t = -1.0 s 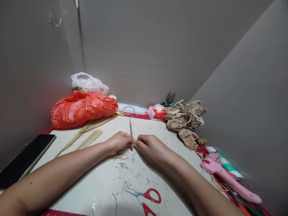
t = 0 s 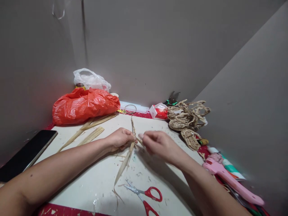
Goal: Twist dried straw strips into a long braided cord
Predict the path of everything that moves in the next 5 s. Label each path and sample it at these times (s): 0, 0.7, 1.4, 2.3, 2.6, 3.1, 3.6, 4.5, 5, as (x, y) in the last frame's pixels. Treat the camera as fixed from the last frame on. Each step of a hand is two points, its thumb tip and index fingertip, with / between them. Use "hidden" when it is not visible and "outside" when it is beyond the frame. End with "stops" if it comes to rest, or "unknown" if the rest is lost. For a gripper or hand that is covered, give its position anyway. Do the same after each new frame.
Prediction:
left hand: (138, 140)/(135, 142) (135, 141)/(136, 146) (133, 155)/(134, 153) (134, 139)/(134, 146) (134, 141)/(136, 147) (134, 141)/(134, 145) (134, 141)/(133, 146) (137, 141)/(133, 146) (137, 141)/(133, 146)
right hand: (138, 141)/(146, 152) (135, 138)/(142, 145) (133, 141)/(139, 146) (135, 142)/(136, 147) (137, 143)/(136, 148) (138, 144)/(142, 149) (138, 142)/(140, 150) (139, 138)/(141, 140) (135, 142)/(139, 139)

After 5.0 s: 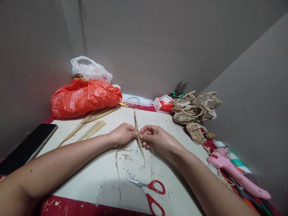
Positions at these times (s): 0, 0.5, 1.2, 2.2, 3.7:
left hand: (140, 134)/(136, 139) (141, 135)/(135, 140) (136, 136)/(133, 139) (139, 134)/(137, 138) (137, 144)/(140, 143)
right hand: (138, 136)/(142, 133) (139, 137)/(144, 141) (141, 140)/(147, 148) (132, 148)/(133, 150) (135, 136)/(141, 143)

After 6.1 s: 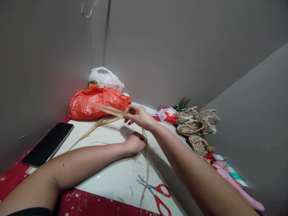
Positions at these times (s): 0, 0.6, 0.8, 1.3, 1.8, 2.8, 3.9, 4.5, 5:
wide dried straw strip: (112, 110) (144, 167) (138, 167) (134, 169) (133, 171) (136, 172) (133, 172) (134, 171) (135, 171)
narrow dried straw strip: hidden hidden hidden hidden hidden (218, 207) (135, 185) (168, 145) outside
left hand: (147, 144)/(149, 147) (151, 141)/(148, 145) (151, 140)/(149, 145) (148, 140)/(148, 144) stops
right hand: (126, 117)/(128, 115) (147, 150)/(152, 144) (147, 149)/(151, 144) (148, 149)/(151, 144) (145, 148)/(149, 156) (247, 192)/(244, 195) (145, 148)/(147, 157) (174, 140)/(175, 143) outside

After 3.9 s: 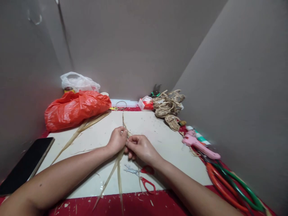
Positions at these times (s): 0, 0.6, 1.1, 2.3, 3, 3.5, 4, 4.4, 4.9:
wide dried straw strip: (115, 166) (116, 165) (117, 164) (113, 173) (112, 172) (113, 171) (114, 167) (118, 169) (111, 160)
narrow dried straw strip: (119, 177) (140, 133) (225, 153) (124, 179) (121, 179) (158, 129) (144, 143) (129, 163) (109, 191)
right hand: (125, 141)/(129, 148) (145, 127)/(147, 129) (225, 110)/(218, 120) (127, 144)/(129, 150) (128, 146)/(128, 150) (179, 115)/(177, 120) (148, 138)/(146, 132) (127, 153)/(127, 150) (113, 166)/(113, 175)

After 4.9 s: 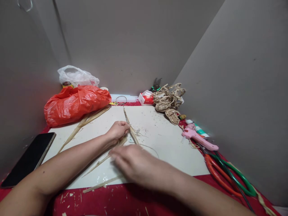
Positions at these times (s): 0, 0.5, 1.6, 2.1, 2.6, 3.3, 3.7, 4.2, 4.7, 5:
right hand: (114, 158)/(114, 167) (135, 125)/(137, 129) (136, 129)/(136, 133) (136, 127)/(135, 125) (135, 128)/(133, 130) (131, 127)/(131, 133) (130, 128)/(131, 136) (130, 134)/(130, 135) (131, 121)/(131, 126) (130, 124)/(133, 132)

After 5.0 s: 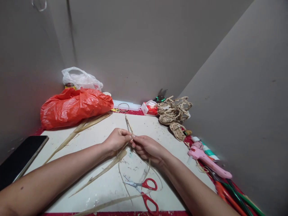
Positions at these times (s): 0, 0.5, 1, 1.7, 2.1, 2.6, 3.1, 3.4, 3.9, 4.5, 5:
left hand: (134, 139)/(135, 142) (131, 142)/(134, 147) (127, 149)/(129, 147) (135, 137)/(134, 140) (132, 141)/(134, 147) (133, 141)/(132, 145) (134, 142)/(130, 145) (137, 140)/(136, 144) (137, 140)/(133, 145) stops
right hand: (131, 136)/(135, 145) (132, 140)/(134, 146) (132, 141)/(142, 147) (134, 141)/(136, 143) (134, 142)/(135, 147) (136, 143)/(137, 150) (133, 147)/(135, 155) (131, 163)/(136, 172) (133, 137)/(136, 149) (134, 143)/(138, 149) (135, 143)/(138, 149)

